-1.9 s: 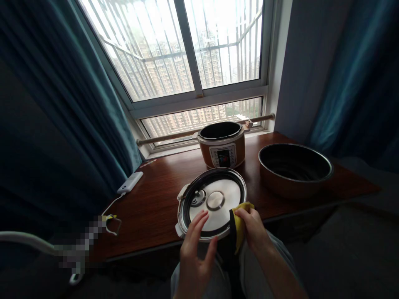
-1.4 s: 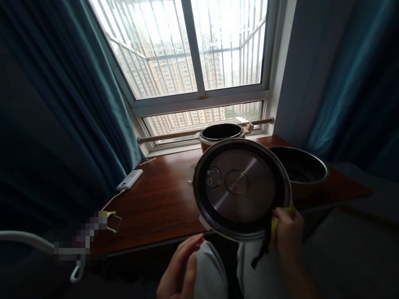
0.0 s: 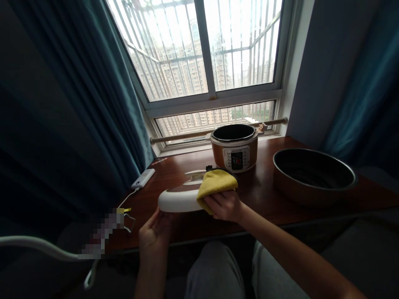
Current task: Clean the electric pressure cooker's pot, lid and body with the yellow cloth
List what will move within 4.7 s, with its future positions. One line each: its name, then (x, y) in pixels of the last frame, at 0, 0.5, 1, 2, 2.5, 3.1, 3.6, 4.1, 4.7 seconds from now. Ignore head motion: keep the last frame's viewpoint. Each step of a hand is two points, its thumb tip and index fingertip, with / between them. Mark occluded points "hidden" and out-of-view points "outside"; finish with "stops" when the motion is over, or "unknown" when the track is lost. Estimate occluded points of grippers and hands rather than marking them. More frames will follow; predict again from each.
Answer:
round pressure cooker lid: (192, 195) (200, 210) (200, 214) (207, 209) stops
yellow cloth with black trim: (216, 186) (219, 211) (218, 217) (216, 216) (225, 182) (211, 220) (184, 199) (213, 177) (227, 202)
left hand: (161, 212)/(159, 202) (178, 240)/(178, 233) (186, 237)/(173, 233) (195, 233)/(182, 230) (194, 232)/(183, 230) (212, 246)/(213, 233) (186, 203)/(185, 202) (213, 177)/(211, 179) (210, 196)/(217, 192)
right hand: (208, 209)/(201, 199) (216, 225)/(209, 220) (218, 230)/(209, 225) (215, 232)/(212, 219) (224, 184)/(222, 186) (221, 221)/(214, 224) (235, 208)/(230, 200) (236, 209)/(230, 200) (235, 212)/(230, 203)

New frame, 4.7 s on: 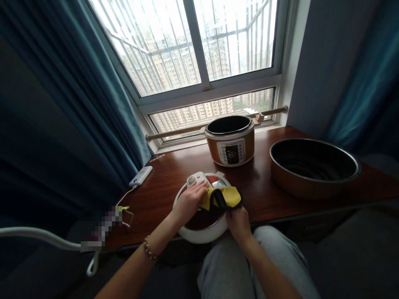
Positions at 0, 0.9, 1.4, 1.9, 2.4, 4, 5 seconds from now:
round pressure cooker lid: (202, 207) (197, 205) (183, 201) (175, 188) stops
yellow cloth with black trim: (220, 198) (194, 194) (175, 180) (209, 161) (242, 143) (222, 152) (232, 129)
pressure cooker body with control panel: (230, 141) (230, 141) (230, 141) (229, 144) (228, 146) (229, 152) (229, 152)
left hand: (202, 193)/(210, 189) (200, 193)/(197, 181) (169, 172)/(173, 169) unknown
right hand: (230, 207)/(225, 198) (234, 200)/(227, 193) (233, 199)/(227, 194) (236, 196)/(229, 192) (239, 194)/(232, 190) (221, 153)/(225, 154) (239, 120)/(238, 125)

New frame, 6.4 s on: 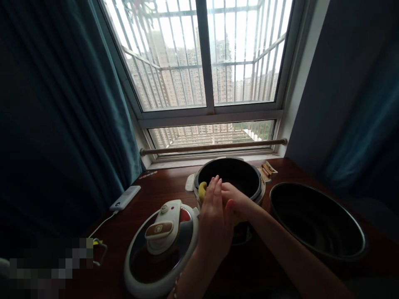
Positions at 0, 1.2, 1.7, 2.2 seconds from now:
yellow cloth with black trim: (203, 191) (220, 158) (223, 157) (208, 174)
left hand: (229, 202)/(222, 182) (209, 169)/(219, 158) (217, 170)/(226, 171) (211, 188)/(209, 190)
right hand: (213, 188)/(210, 197) (244, 189)/(240, 194) stops

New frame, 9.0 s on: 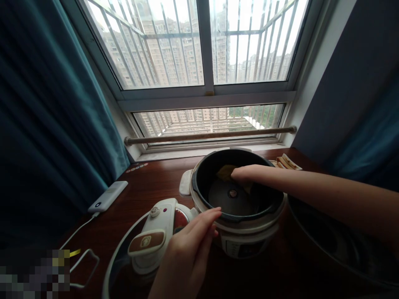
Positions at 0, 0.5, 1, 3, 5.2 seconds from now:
yellow cloth with black trim: hidden (215, 202) hidden hidden (219, 137)

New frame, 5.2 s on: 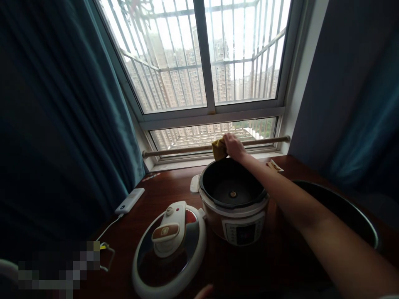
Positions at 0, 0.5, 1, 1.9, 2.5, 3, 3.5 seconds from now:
yellow cloth with black trim: (219, 149) (247, 157) (257, 196) (202, 188) (201, 175) (202, 217) (220, 225)
right hand: (229, 145)/(225, 142) (247, 163)/(249, 160) (255, 211)/(251, 204) (283, 267)/(277, 255) (270, 292)/(261, 284) outside outside

